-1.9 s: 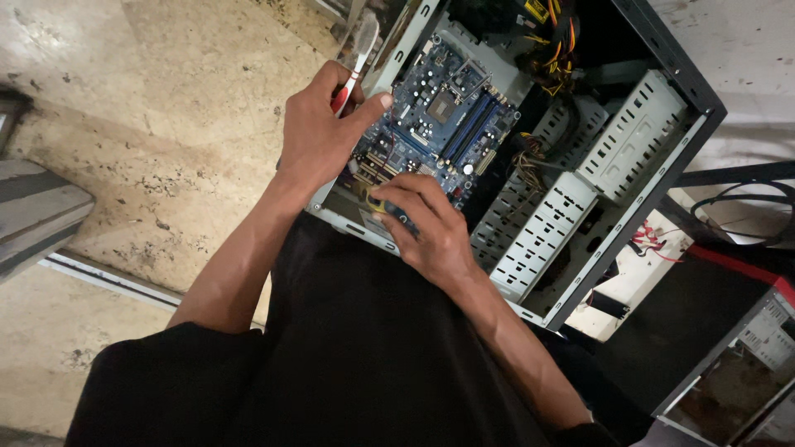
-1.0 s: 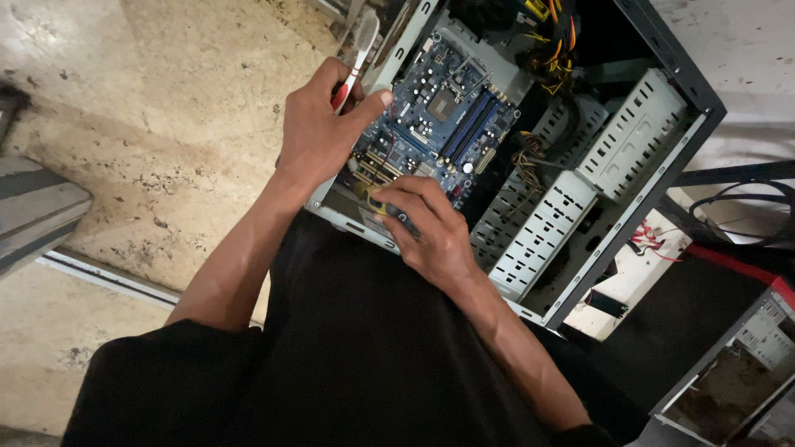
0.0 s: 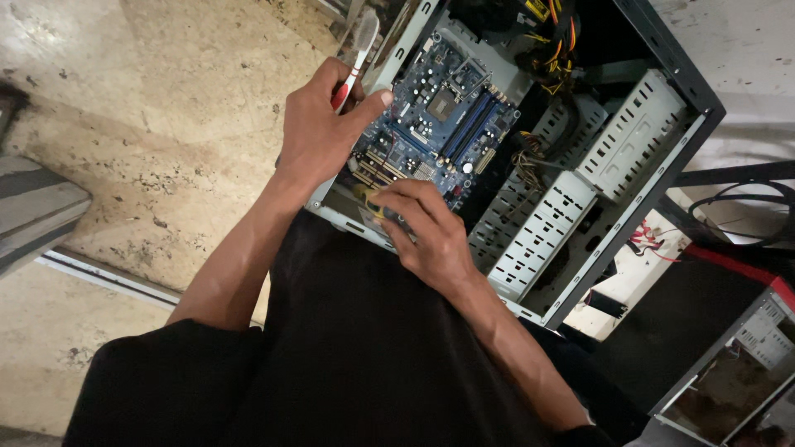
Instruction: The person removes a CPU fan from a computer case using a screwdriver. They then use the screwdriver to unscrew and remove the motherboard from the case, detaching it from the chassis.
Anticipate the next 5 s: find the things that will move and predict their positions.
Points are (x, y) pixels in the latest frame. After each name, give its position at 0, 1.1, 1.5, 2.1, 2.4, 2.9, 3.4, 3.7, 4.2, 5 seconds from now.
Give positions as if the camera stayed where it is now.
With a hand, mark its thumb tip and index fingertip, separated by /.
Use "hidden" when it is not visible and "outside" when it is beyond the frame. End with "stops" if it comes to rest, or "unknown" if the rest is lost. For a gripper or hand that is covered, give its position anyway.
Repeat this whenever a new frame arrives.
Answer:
yellow-handled screwdriver: (373, 202) (359, 171) (356, 200) (347, 202) (343, 203) (358, 199) (360, 192) (359, 191) (364, 200) (487, 175)
red and white toothbrush: (355, 66) (343, 115) (342, 182) (352, 178) (325, 184) (334, 175) (342, 179) (338, 176) (345, 207) (267, 161)
left hand: (389, 96)/(357, 103) (367, 149)/(374, 134) (356, 205)/(371, 173) (369, 193)/(339, 182) (343, 212)/(322, 182) (349, 206)/(334, 168) (355, 199)/(347, 162) (359, 196)/(342, 170) (355, 208)/(347, 198) (298, 166)/(290, 155)
right hand: (377, 217)/(375, 197) (383, 187)/(358, 192) (350, 217)/(354, 186) (351, 196)/(359, 185) (344, 219)/(339, 206) (370, 205)/(353, 190) (361, 204)/(363, 183) (362, 202)/(363, 188) (367, 208)/(371, 183) (500, 170)/(516, 139)

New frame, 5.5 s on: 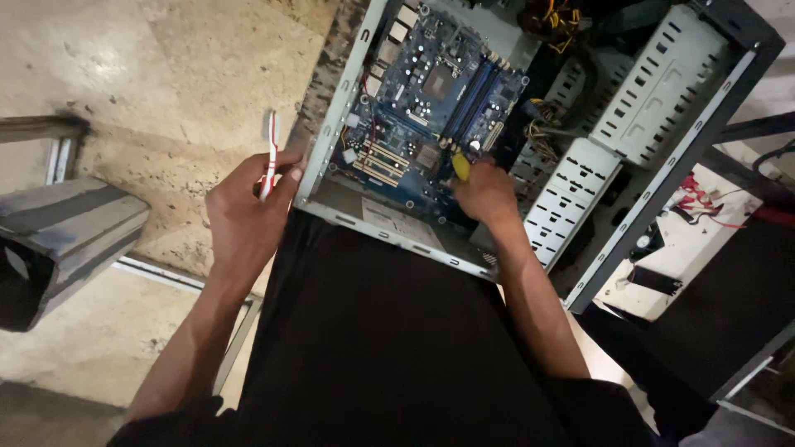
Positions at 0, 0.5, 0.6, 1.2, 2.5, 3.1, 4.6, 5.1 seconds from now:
yellow-handled screwdriver: (465, 176) (485, 176) (486, 175) (484, 171) (484, 173) (376, 191) (420, 183) (414, 180)
left hand: (295, 169)/(294, 154) (297, 165)/(299, 151) (297, 164)/(297, 149) (295, 166)/(294, 151) (319, 169)/(299, 148) stops
right hand: (454, 182)/(478, 173) (462, 177)/(476, 173) (464, 169)/(480, 167) (461, 167)/(486, 158) (459, 167)/(477, 164) (379, 209)/(375, 200) (354, 192)/(369, 188) (366, 186)/(371, 194)

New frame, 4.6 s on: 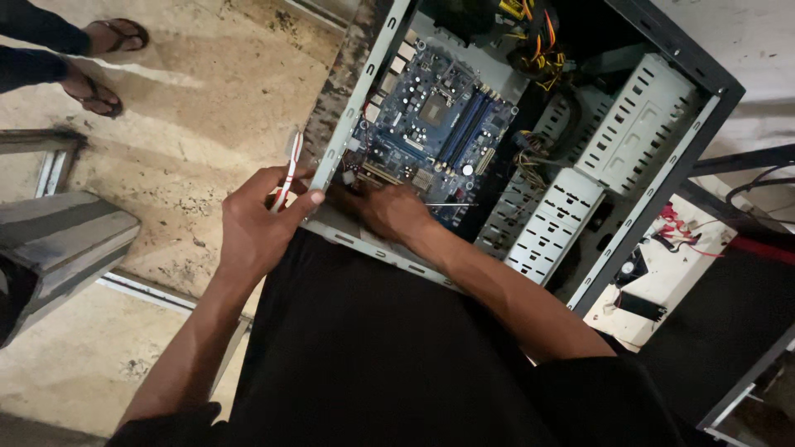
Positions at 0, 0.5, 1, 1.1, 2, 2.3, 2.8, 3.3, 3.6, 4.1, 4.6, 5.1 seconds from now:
yellow-handled screwdriver: (416, 205) (411, 202) (417, 206) (415, 205) (408, 192) (400, 186) (402, 184) (400, 185) stops
right hand: (353, 211)/(367, 208) (364, 207)/(369, 214) (364, 206)/(370, 211) (355, 213)/(371, 217) (353, 198)/(346, 185) (351, 192)/(342, 182) (349, 191)/(341, 179) (348, 197)/(340, 185) (345, 194)/(348, 191) (350, 192)/(349, 186) stops

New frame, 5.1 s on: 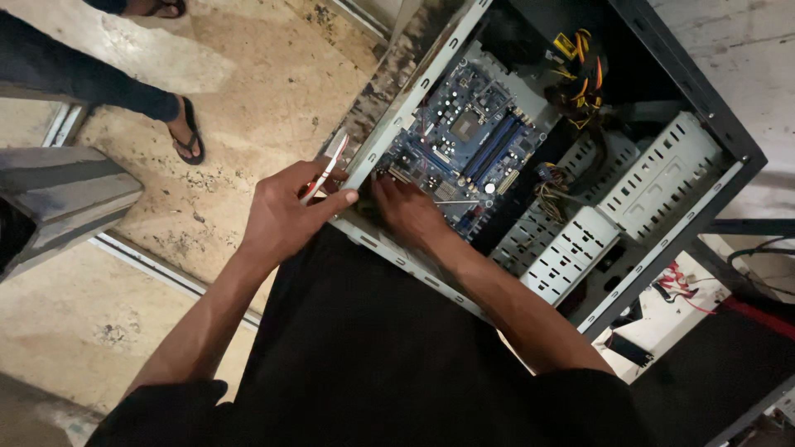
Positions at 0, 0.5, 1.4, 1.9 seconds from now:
yellow-handled screwdriver: (425, 202) (450, 230) (504, 218) (530, 217)
blue motherboard: (451, 153) (451, 153) (457, 158) (480, 164)
right hand: (380, 196)/(375, 188) (423, 246)/(406, 200) (481, 205)/(487, 209) (501, 212)/(518, 205)

